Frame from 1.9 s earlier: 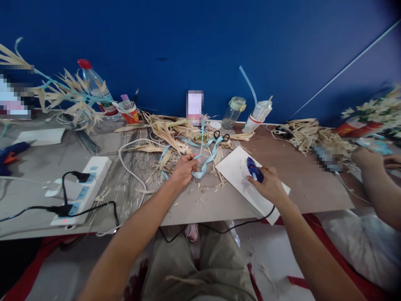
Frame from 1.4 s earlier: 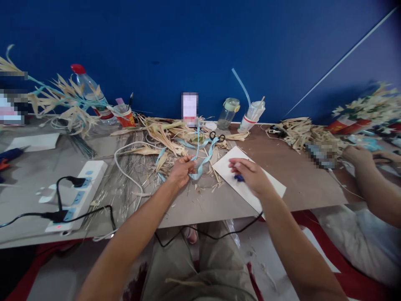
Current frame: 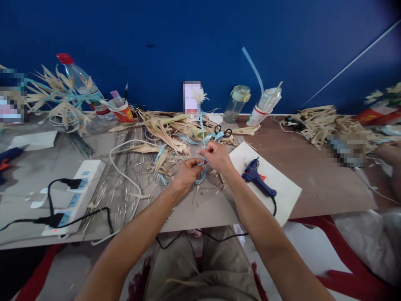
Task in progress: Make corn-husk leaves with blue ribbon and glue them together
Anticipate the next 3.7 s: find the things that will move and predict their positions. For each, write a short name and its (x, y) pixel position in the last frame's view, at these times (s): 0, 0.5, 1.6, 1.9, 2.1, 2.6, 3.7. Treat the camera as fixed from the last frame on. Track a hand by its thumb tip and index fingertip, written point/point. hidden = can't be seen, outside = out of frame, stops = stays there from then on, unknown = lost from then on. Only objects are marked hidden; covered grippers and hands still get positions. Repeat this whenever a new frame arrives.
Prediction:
corn-husk flower sprig with blue-wrapped stem: (201, 120) (208, 115) (200, 128) (185, 129) (167, 135) (124, 144) (119, 146)
light blue ribbon strip: (202, 176) (203, 176) (202, 171) (203, 170) (203, 171) (201, 161) (202, 153)
left hand: (207, 167)/(206, 164) (209, 168)/(208, 165) (202, 157)/(204, 162) (196, 152)/(198, 149) (195, 153)/(195, 153) (162, 137)/(162, 137) (158, 138)/(158, 136)
right hand: (199, 150)/(209, 155) (198, 151)/(208, 156) (199, 151)/(210, 156) (196, 154)/(205, 160) (195, 157)/(200, 163) (231, 135)/(230, 131) (221, 137)/(218, 137)

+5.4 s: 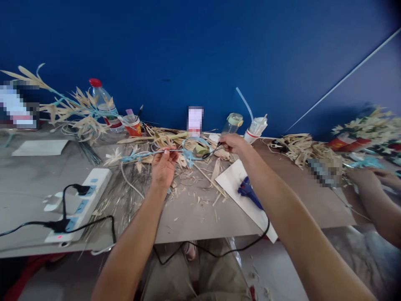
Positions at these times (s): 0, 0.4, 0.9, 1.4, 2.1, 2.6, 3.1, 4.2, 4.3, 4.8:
corn-husk flower sprig with blue-wrapped stem: (135, 156) (130, 163) (141, 168) (148, 171) (152, 170) (138, 161) (144, 147) (170, 140) (176, 141) (168, 146)
black-handled scissors: hidden (251, 137) (218, 160) (199, 165) (192, 169) (231, 158) (218, 161) (214, 154) stops
light blue ribbon strip: (192, 154) (192, 150) (192, 145) (196, 148) (198, 147) (194, 150) (192, 153) (194, 155) stops
left hand: (169, 151)/(167, 149) (166, 151)/(165, 149) (173, 153)/(173, 150) (187, 158)/(188, 156) (184, 156)/(187, 155) (179, 153)/(176, 150) (179, 153)/(178, 153) (188, 159)/(188, 158) (193, 163)/(191, 160) (198, 166)/(193, 164)

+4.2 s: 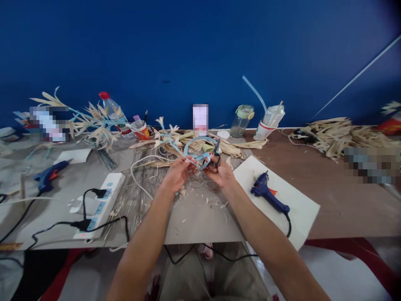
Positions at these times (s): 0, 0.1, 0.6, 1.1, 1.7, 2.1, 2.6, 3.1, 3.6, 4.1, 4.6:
corn-husk flower sprig with blue-wrapped stem: (172, 142) (177, 143) (170, 149) (160, 150) (149, 154) (152, 151) (154, 150) (157, 149) (156, 152) (152, 155) (152, 155)
black-handled scissors: (216, 154) (217, 153) (219, 154) (218, 155) (220, 169) (225, 174) (215, 174) (212, 175) (210, 174) (203, 174) (199, 175)
left hand: (191, 161)/(192, 159) (196, 164)/(195, 161) (202, 167)/(198, 165) (197, 163)/(190, 161) (182, 156)/(180, 156) (183, 157)/(180, 158) (189, 158)/(186, 159) (187, 159)/(186, 161) (185, 157)/(184, 159) (181, 155)/(179, 159) (178, 153)/(175, 161)
right hand: (210, 153)/(211, 156) (211, 154)/(211, 156) (213, 155)/(214, 155) (212, 155)/(217, 153) (220, 173)/(212, 170) (228, 179)/(217, 178) (219, 181)/(208, 181) (216, 183)/(206, 180) (214, 180)/(203, 180) (210, 172)/(196, 178) (202, 171)/(191, 179)

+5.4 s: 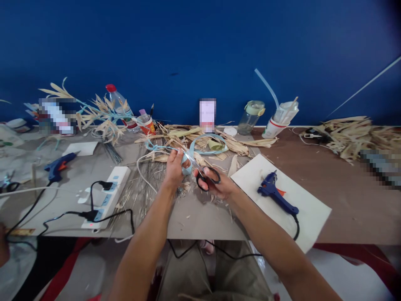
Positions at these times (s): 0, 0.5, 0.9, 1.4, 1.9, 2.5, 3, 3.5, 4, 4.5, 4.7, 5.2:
corn-husk flower sprig with blue-wrapped stem: (157, 148) (159, 148) (161, 148) (163, 149) (163, 148) (163, 148) (168, 147) (159, 145) (159, 145) (165, 142) stops
black-handled scissors: (201, 172) (203, 171) (202, 170) (202, 170) (202, 170) (203, 170) (206, 165) (211, 162) (211, 168) stops
left hand: (184, 149)/(182, 156) (186, 149)/(183, 156) (188, 150)/(186, 157) (190, 150)/(187, 158) (191, 152)/(189, 158) (193, 153)/(189, 159) (199, 157)/(197, 160) (190, 152)/(187, 153) (194, 155)/(192, 155) (201, 157)/(198, 158) (203, 159)/(201, 159) (205, 162)/(203, 163)
right hand: (206, 168)/(195, 176) (205, 167)/(197, 176) (206, 166)/(195, 175) (205, 166)/(194, 175) (204, 168)/(194, 175) (205, 169)/(196, 175) (207, 164)/(200, 172) (207, 165)/(210, 160) (215, 162)/(212, 159) (214, 160)/(211, 159) (203, 164)/(204, 167) (204, 167)/(207, 170)

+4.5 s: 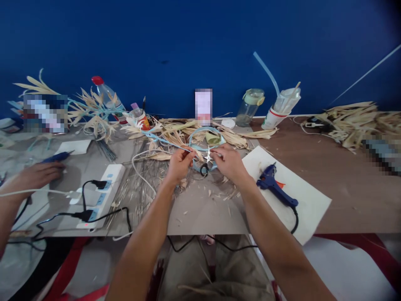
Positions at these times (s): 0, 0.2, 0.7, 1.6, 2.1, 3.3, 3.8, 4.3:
corn-husk flower sprig with blue-wrapped stem: (157, 138) (157, 138) (157, 138) (155, 137) (160, 130) outside (65, 17) (95, 38)
left hand: (196, 152)/(193, 153) (198, 154)/(196, 155) (200, 158)/(199, 158) (197, 155)/(195, 156) (197, 154)/(194, 154) (103, 52)/(113, 63) (112, 82)/(117, 84) (125, 91)/(127, 91)
right hand: (211, 155)/(208, 154) (198, 159)/(199, 162) (199, 162)/(203, 165) (206, 157)/(209, 149) (199, 160)/(199, 156) (200, 161)/(198, 158) (198, 162)/(196, 161) (198, 162)/(195, 162)

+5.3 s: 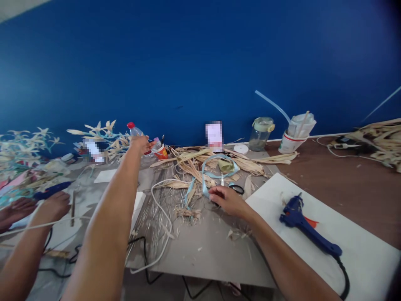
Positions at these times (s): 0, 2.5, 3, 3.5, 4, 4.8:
bunch of corn-husk flower branches with blue stems: (109, 140) hidden (90, 96) hidden hidden hidden
right hand: (211, 196)/(208, 194) (212, 195)/(210, 197) (217, 186)/(214, 183) (188, 167)/(192, 151) (177, 154)/(175, 158) (166, 165)/(167, 173)

